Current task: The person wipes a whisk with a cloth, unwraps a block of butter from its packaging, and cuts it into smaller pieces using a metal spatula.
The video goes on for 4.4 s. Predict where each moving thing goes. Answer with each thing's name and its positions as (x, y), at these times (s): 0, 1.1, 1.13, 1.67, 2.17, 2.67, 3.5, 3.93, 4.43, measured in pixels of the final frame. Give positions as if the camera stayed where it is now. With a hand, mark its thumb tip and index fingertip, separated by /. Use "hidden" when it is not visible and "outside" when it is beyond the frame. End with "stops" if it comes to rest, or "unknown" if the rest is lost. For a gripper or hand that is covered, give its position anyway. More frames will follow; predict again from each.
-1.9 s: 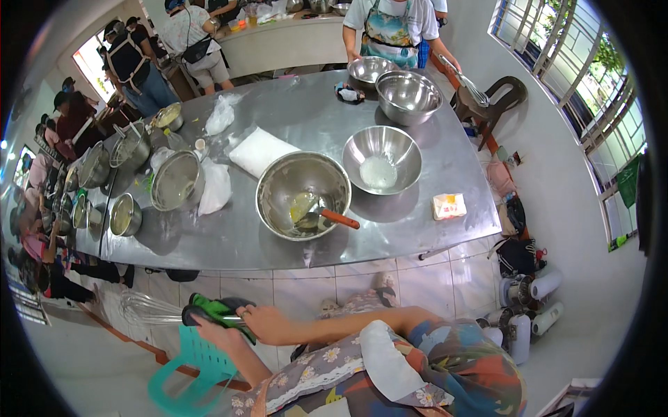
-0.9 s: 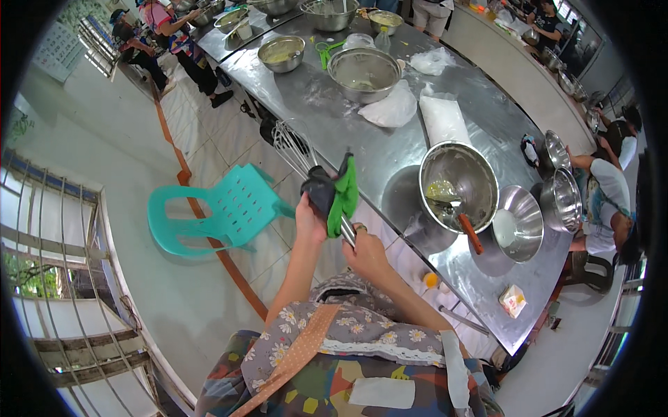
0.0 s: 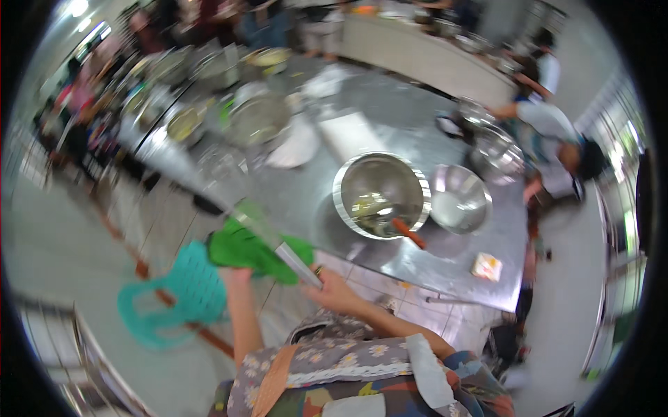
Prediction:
large steel balloon whisk: (261, 231) (497, 231) (498, 228) (529, 258) (529, 257) (535, 247) (539, 272) (530, 293) (532, 264)
green and dark gray cloth: (256, 250) (252, 181) stops
black and blue multicolored cloth: (451, 126) (451, 126) (451, 126) (449, 124) (447, 125) (403, 112) (446, 96) (432, 135) (438, 109)
black and orange patterned cloth: (446, 131) (446, 131) (446, 131) (448, 132) (445, 134) (399, 128) (453, 116) (431, 151) (429, 141)
left hand: (218, 239)/(226, 226) (356, 132)/(342, 106) (367, 133)/(357, 109) (446, 129)/(443, 122) (434, 123)/(430, 119) (408, 101)/(399, 106) (443, 88)/(439, 86) (427, 122)/(421, 123) (430, 92)/(431, 97)
right hand: (303, 289)/(303, 275) (498, 287)/(499, 276) (500, 286)/(499, 275) (528, 292)/(515, 295) (526, 290)/(512, 291) (526, 291)/(514, 288) (530, 314)/(518, 305) (516, 325)/(506, 317) (522, 300)/(511, 292)

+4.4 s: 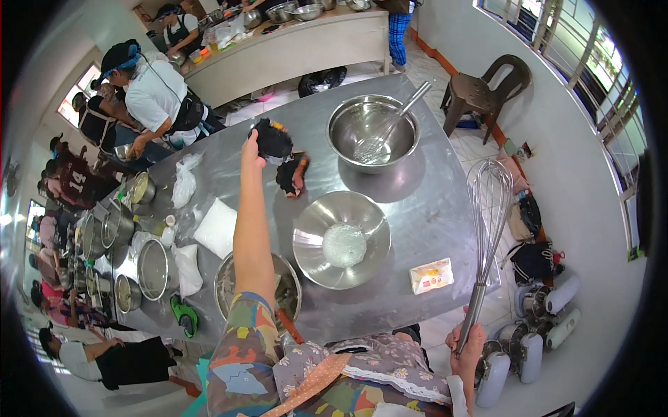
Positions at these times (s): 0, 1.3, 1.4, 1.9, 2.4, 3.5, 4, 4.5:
large steel balloon whisk: (484, 259) (518, 187) (513, 189) (515, 210) (503, 234) (485, 253) (502, 235) (522, 236)
black and blue multicolored cloth: (272, 142) (560, 235) (555, 237) (541, 258) (491, 251) (491, 259) (535, 278) (545, 280)
left hand: (255, 129)/(263, 129) (520, 222)/(519, 213) (520, 224)/(519, 215) (524, 228)/(525, 230) (458, 221)/(459, 227) (448, 227)/(454, 231) (486, 259)/(502, 258) (518, 279)/(516, 261)
right hand: (481, 321)/(464, 311) (515, 257)/(523, 251) (509, 258)/(518, 252) (513, 270)/(504, 273) (493, 277)/(501, 274) (481, 296)/(489, 293) (492, 301)/(497, 294) (509, 302)/(510, 294)

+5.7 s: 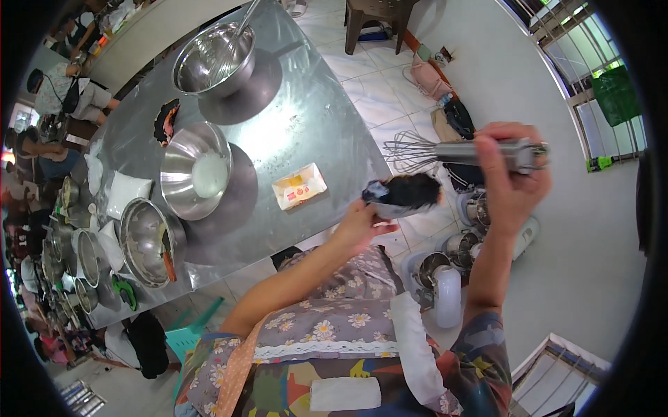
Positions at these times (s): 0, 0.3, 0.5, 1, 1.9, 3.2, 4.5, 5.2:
large steel balloon whisk: (454, 153) (420, 152) (416, 153) (412, 150) (422, 158) (433, 166) (391, 172) (395, 178)
black and blue multicolored cloth: (402, 195) (353, 228) (349, 233) (347, 239) (346, 241) (350, 217) (396, 188) (397, 203)
left hand: (380, 202)/(388, 201) (340, 235)/(345, 226) (338, 241)/(345, 230) (335, 249)/(340, 231) (335, 250)/(340, 231) (336, 227)/(342, 204) (406, 175)/(402, 157) (400, 195)/(403, 188)
right hand: (477, 140)/(493, 142) (430, 127)/(441, 130) (415, 130)/(425, 136) (409, 139)/(417, 139) (419, 152)/(425, 153) (461, 140)/(451, 144) (389, 138)/(399, 152) (397, 129)/(409, 148)

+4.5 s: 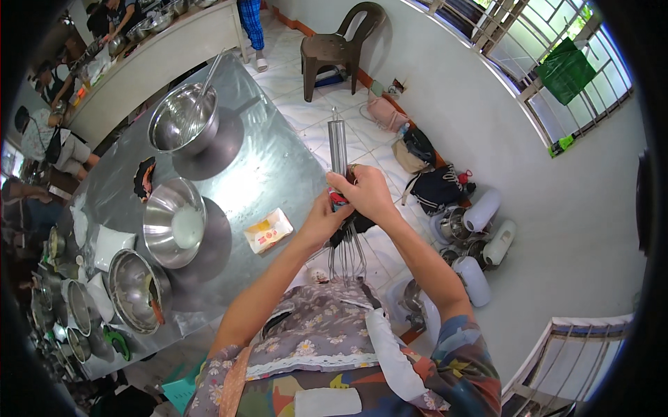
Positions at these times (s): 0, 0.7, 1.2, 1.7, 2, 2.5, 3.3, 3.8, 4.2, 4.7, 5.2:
large steel balloon whisk: (342, 203) (348, 208) (376, 210) (383, 211) (358, 205) (365, 200) (363, 182) (360, 184) (361, 183) (330, 188) (387, 196)
black and blue multicolored cloth: (350, 217) (354, 230) (356, 238) (359, 236) (363, 239) (368, 253) (302, 275) (306, 273) (297, 261) (336, 202) (362, 236)
left hand: (355, 204)/(351, 189) (353, 222)/(358, 216) (339, 215)/(358, 221) (336, 211)/(357, 213) (329, 210)/(351, 214) (332, 226)/(349, 231) (283, 256)/(301, 256) (285, 256)/(302, 255) (276, 245)/(295, 241) (335, 206)/(315, 177) (357, 226)/(361, 224)
right hand: (334, 174)/(347, 185) (342, 165)/(357, 179) (368, 144)/(368, 160) (372, 142)/(368, 163) (371, 139)/(377, 161) (384, 133)/(377, 154) (353, 180)/(362, 172) (352, 185)/(362, 181) (357, 172)/(370, 176) (318, 171)/(341, 185) (385, 165)/(396, 179)

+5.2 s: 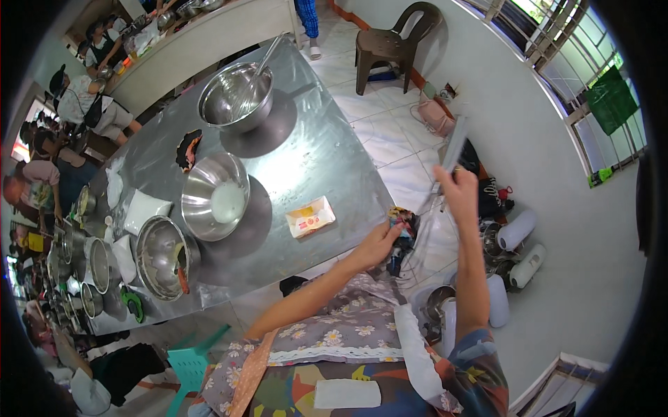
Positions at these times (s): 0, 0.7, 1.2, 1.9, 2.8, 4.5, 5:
large steel balloon whisk: (433, 198) (491, 257) (492, 253) (492, 195) (237, 165) (222, 158) (218, 170)
black and blue multicolored cloth: (402, 235) (319, 155) (367, 207) (307, 271) (222, 294) (241, 236) (229, 213)
left hand: (399, 225)/(402, 223) (343, 159)/(328, 143) (394, 225)/(388, 198) (319, 283)/(323, 271) (232, 308)/(227, 297) (236, 245)/(231, 222) (215, 218)/(220, 197)
right hand: (435, 167)/(443, 183) (521, 224)/(518, 234) (523, 220)/(518, 225) (513, 175)/(511, 179) (255, 146)/(260, 138) (267, 118)/(267, 119) (280, 130)/(282, 128)

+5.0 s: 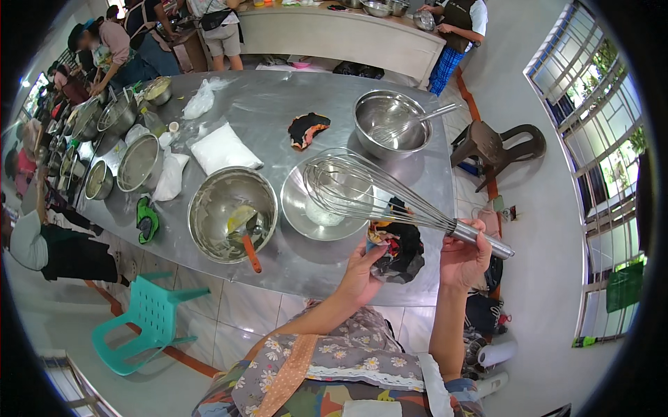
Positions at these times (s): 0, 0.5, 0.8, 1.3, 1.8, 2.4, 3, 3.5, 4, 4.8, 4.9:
large steel balloon whisk: (407, 211) (413, 221) (413, 222) (422, 239) (460, 269) (360, 202) (354, 188) stops
black and blue multicolored cloth: (396, 248) (410, 241) (409, 241) (382, 233) (369, 220) (320, 279) (294, 284) (291, 281) (290, 277) (326, 292) (332, 294)
left hand: (386, 247)/(386, 227) (401, 241)/(401, 227) (402, 235)/(406, 227) (374, 227)/(371, 218) (370, 229)/(365, 211) (327, 281)/(324, 270) (297, 282)/(295, 273) (295, 277)/(293, 268) (291, 280)/(287, 270) (324, 289)/(322, 281) (330, 290)/(327, 282)
right hand: (484, 233)/(478, 227) (481, 252)/(476, 244) (470, 254)/(466, 248) (477, 270)/(476, 263) (511, 288)/(509, 285) (402, 184)/(402, 185) (395, 161)/(390, 171) (398, 167)/(392, 171) (410, 192)/(407, 188) (402, 266)/(406, 248) (402, 265)/(404, 249)

